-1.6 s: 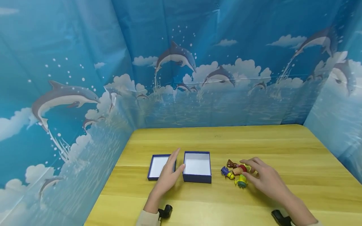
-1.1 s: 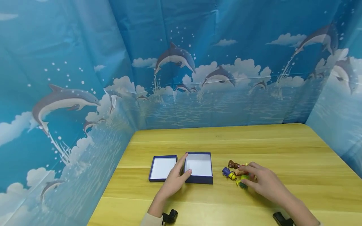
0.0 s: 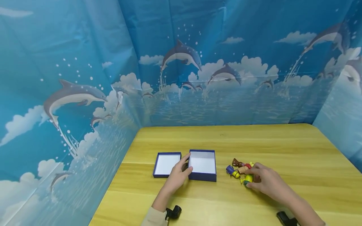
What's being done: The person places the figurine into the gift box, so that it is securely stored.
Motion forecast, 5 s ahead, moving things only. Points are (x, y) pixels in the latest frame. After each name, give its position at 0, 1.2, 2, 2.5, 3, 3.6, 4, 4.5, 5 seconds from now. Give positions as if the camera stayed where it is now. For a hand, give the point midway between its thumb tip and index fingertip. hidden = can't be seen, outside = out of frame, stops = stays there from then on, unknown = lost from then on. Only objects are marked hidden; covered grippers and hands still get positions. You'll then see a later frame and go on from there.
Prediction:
yellow minion figurine with green base: (248, 180) (250, 179) (249, 175) (247, 172) (246, 171) (239, 173) (234, 168) (229, 164) (223, 162)
right hand: (250, 180) (253, 179) (253, 175) (251, 173) (252, 171) (244, 172) (238, 165) (233, 163) (227, 161)

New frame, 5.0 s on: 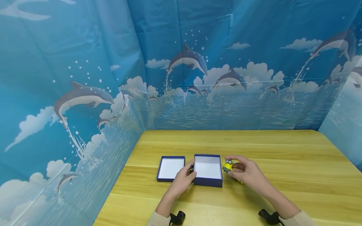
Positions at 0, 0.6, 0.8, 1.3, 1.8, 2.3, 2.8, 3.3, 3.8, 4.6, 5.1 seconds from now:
yellow minion figurine with green base: (228, 166) (217, 165) (215, 164) (209, 162) (204, 165) (203, 168) (201, 170) (199, 173) stops
right hand: (232, 166) (221, 164) (219, 163) (213, 160) (209, 159) (207, 163) (205, 165) (204, 169) stops

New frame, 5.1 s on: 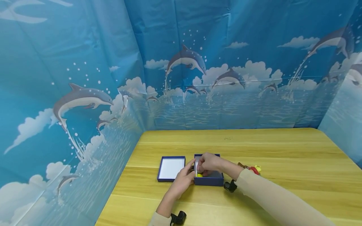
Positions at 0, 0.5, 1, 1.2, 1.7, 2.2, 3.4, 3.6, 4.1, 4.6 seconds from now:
right hand: (205, 171) (203, 171) (204, 171) (205, 169) (207, 163) (217, 158) (244, 173) (243, 176) (242, 181) (244, 185)

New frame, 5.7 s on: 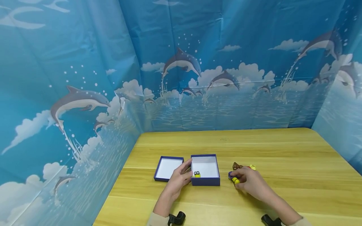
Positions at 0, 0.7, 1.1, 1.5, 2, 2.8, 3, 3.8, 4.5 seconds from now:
yellow minion figurine with dark blue outfit: (234, 178) (232, 177) (231, 178) (232, 180) (234, 184) (231, 179) (230, 178) (229, 176) (224, 167)
right hand: (238, 182) (237, 177) (237, 176) (236, 174) (237, 174) (236, 172) (236, 172) (234, 168) (229, 160)

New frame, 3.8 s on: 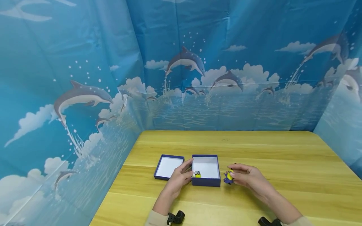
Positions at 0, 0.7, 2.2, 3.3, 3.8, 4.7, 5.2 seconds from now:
yellow minion figurine with dark blue outfit: (230, 176) (225, 168) (210, 164) (208, 172) (207, 173) (207, 175) (206, 176)
right hand: (235, 169) (231, 161) (216, 159) (211, 167) (211, 169) (211, 172) (212, 175)

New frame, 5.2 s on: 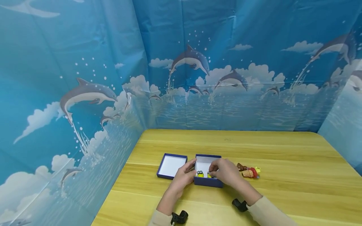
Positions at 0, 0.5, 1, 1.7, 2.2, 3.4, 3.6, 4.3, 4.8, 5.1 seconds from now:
right hand: (215, 174) (215, 174) (215, 170) (225, 161) (233, 155) (242, 160) (243, 162) (242, 167) (242, 166) (240, 162)

